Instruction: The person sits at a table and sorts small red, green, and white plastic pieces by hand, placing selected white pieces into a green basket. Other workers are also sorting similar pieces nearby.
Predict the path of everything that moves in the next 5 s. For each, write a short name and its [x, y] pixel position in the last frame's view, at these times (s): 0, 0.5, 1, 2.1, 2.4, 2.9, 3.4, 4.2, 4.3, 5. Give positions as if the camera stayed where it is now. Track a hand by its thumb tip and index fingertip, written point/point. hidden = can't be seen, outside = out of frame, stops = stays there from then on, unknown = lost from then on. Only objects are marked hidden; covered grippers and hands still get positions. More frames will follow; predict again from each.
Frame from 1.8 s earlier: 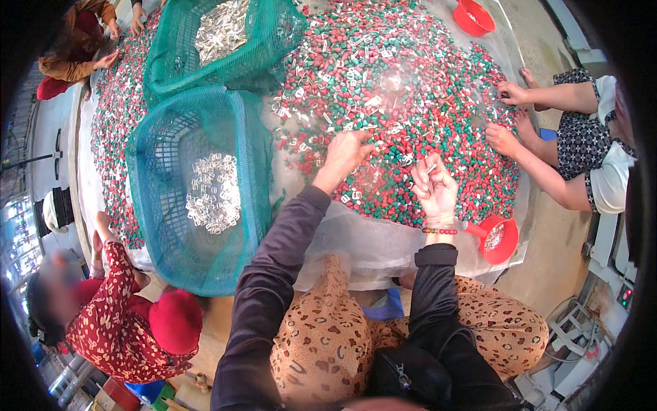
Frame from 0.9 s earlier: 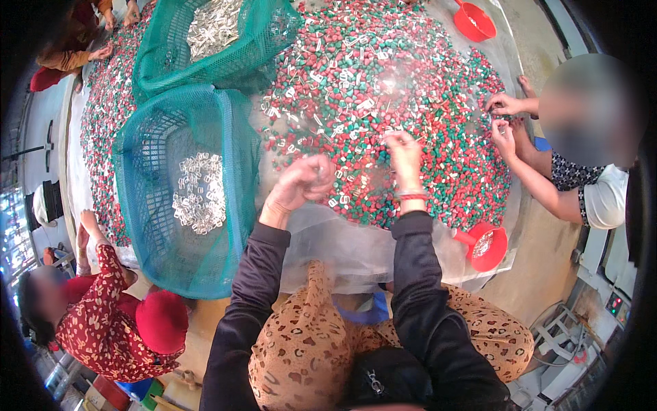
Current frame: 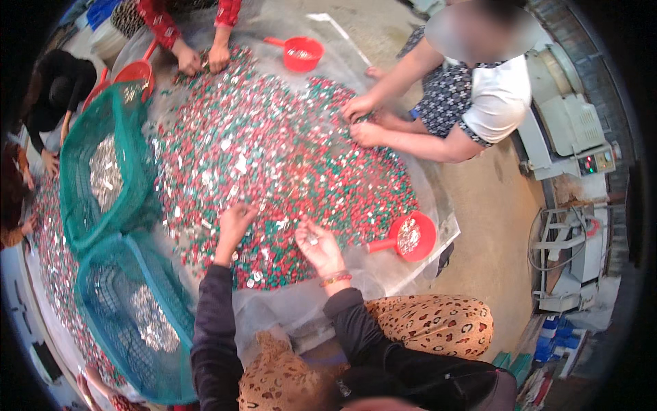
bunch of white plastic strips: [312, 239] [258, 240] [199, 240] hidden hidden hidden hidden hidden hidden hidden
left hand: [254, 211]/[252, 213] [255, 246]/[268, 240] [180, 223]/[183, 225] [268, 241]/[268, 229] [243, 252]/[239, 243] [237, 233]/[237, 225] [189, 247]/[190, 242] [182, 253]/[184, 250] [180, 252]/[183, 248] [213, 236]/[208, 231]
right hand: [311, 222]/[306, 216] [259, 253]/[256, 247] [274, 230]/[266, 227] [264, 248]/[258, 240] [309, 214]/[305, 208] [294, 229]/[293, 221] [259, 221]/[260, 217] [228, 220]/[225, 210] [229, 220]/[227, 212] [274, 231]/[274, 234]

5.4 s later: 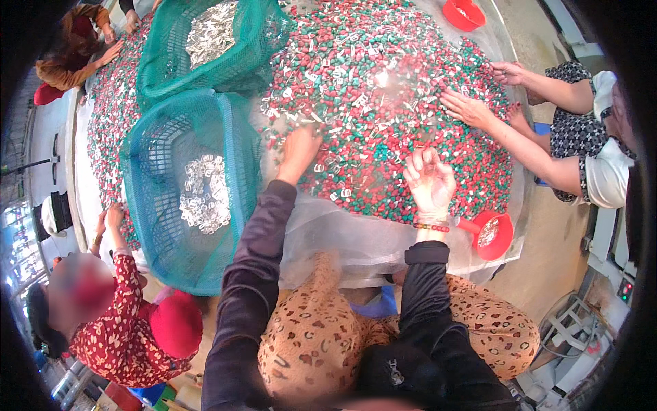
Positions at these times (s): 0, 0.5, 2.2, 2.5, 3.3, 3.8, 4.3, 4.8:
left hand: [319, 137]/[312, 135] [307, 124]/[305, 120] [321, 115]/[317, 122] [362, 99]/[366, 108] [388, 104]/[376, 110] [338, 143]/[320, 134] [359, 128]/[349, 124] [361, 162]/[350, 158]
right hand: [438, 159]/[429, 162] [370, 139]/[369, 131] [417, 123]/[415, 124] [477, 100]/[471, 110] [397, 157]/[390, 145] [413, 163]/[413, 156] [382, 192]/[373, 171] [419, 164]/[425, 145]

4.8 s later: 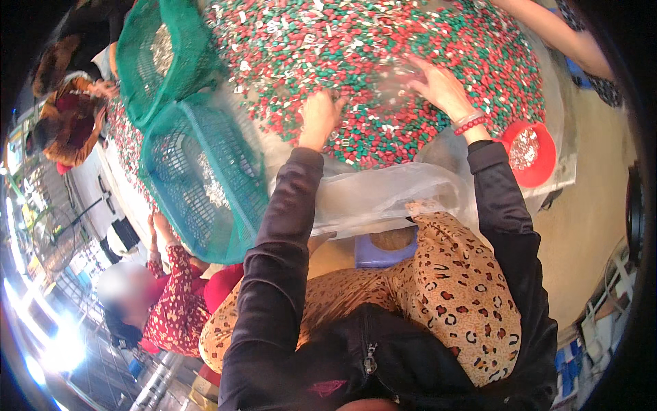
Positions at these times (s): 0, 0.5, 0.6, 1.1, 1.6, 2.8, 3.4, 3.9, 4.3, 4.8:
left hand: [346, 99]/[336, 98] [343, 72]/[332, 62] [348, 89]/[338, 74] [344, 140]/[332, 138] [363, 104]/[362, 98] [349, 97]/[354, 90] [320, 82]/[314, 82] [313, 86]/[319, 86] [335, 89]/[333, 82] [334, 81]/[327, 84]
right hand: [410, 81]/[410, 57] [367, 145]/[345, 131] [376, 130]/[361, 111] [421, 87]/[420, 72] [391, 66]/[386, 51] [404, 90]/[397, 63] [365, 102]/[366, 101] [366, 102]/[365, 95] [410, 68]/[410, 74] [390, 89]/[386, 97]

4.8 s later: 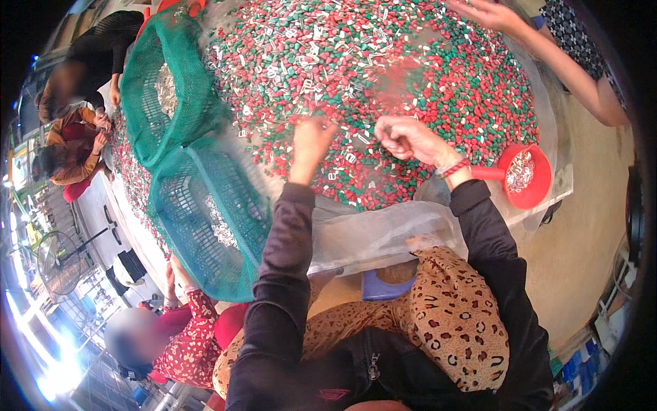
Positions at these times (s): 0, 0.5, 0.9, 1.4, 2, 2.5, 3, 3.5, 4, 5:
bunch of white plastic strips: hidden hidden [318, 155] [331, 168] hidden hidden hidden hidden hidden hidden
left hand: [333, 124]/[327, 127] [260, 147]/[276, 159] [294, 141]/[315, 135] [324, 140]/[334, 130] [185, 105]/[186, 98] [355, 168]/[347, 155] [317, 142]/[318, 130] [321, 143]/[311, 135] [318, 152]/[312, 140] [331, 163]/[318, 160]
right hand: [387, 132]/[384, 140] [370, 142]/[368, 137] [363, 137]/[365, 137] [339, 174]/[321, 167] [410, 106]/[398, 88] [358, 145]/[348, 132] [391, 148]/[379, 134] [438, 109]/[430, 91] [393, 146]/[389, 138] [398, 136]/[390, 132]

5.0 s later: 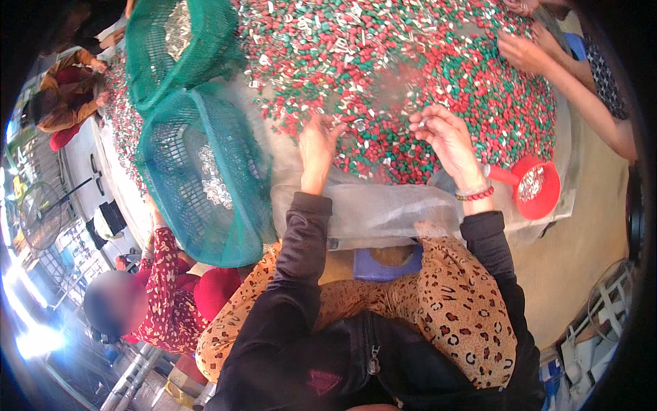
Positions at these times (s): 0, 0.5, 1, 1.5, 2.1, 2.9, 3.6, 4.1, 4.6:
handful of white plastic buckles: hidden hidden hidden hidden [406, 149] [430, 127] [453, 106] [441, 129] [428, 150]
left hand: [346, 130]/[332, 125] [362, 112]/[355, 110] [360, 130]/[355, 120] [349, 117]/[347, 114] [386, 131]/[388, 121] [342, 99]/[344, 92] [327, 137]/[314, 138] [327, 122]/[318, 128] [283, 104]/[295, 105]
right hand: [428, 117]/[421, 111] [461, 103]/[454, 114] [486, 101]/[478, 106] [475, 100]/[468, 106] [402, 128]/[383, 125] [424, 87]/[424, 79] [466, 90]/[456, 94] [449, 96]/[463, 127] [429, 119]/[404, 129]

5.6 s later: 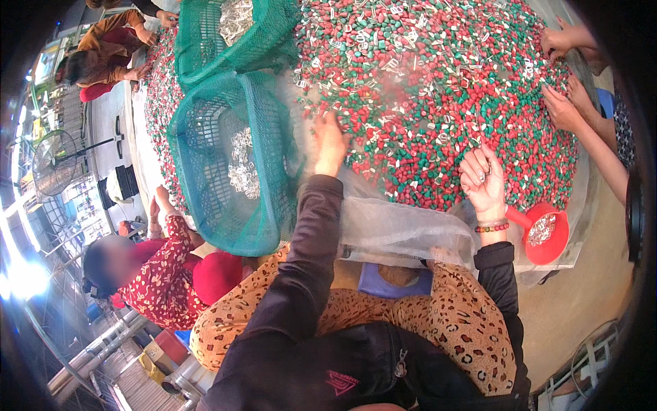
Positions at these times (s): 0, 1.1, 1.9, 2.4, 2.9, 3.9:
handful of white plastic buckles: [480, 179] hidden [466, 177] [487, 171] [478, 173] [492, 174]
left hand: [347, 132]/[334, 111] [339, 106]/[333, 99] [417, 138]/[416, 128] [306, 87]/[293, 84] [336, 92]/[336, 87] [292, 72]/[295, 74]
right hand: [486, 145]/[489, 172] [504, 152]/[493, 145] [477, 146]/[448, 148] [489, 150]/[481, 146] [478, 149]/[469, 145] [493, 150]/[486, 145]

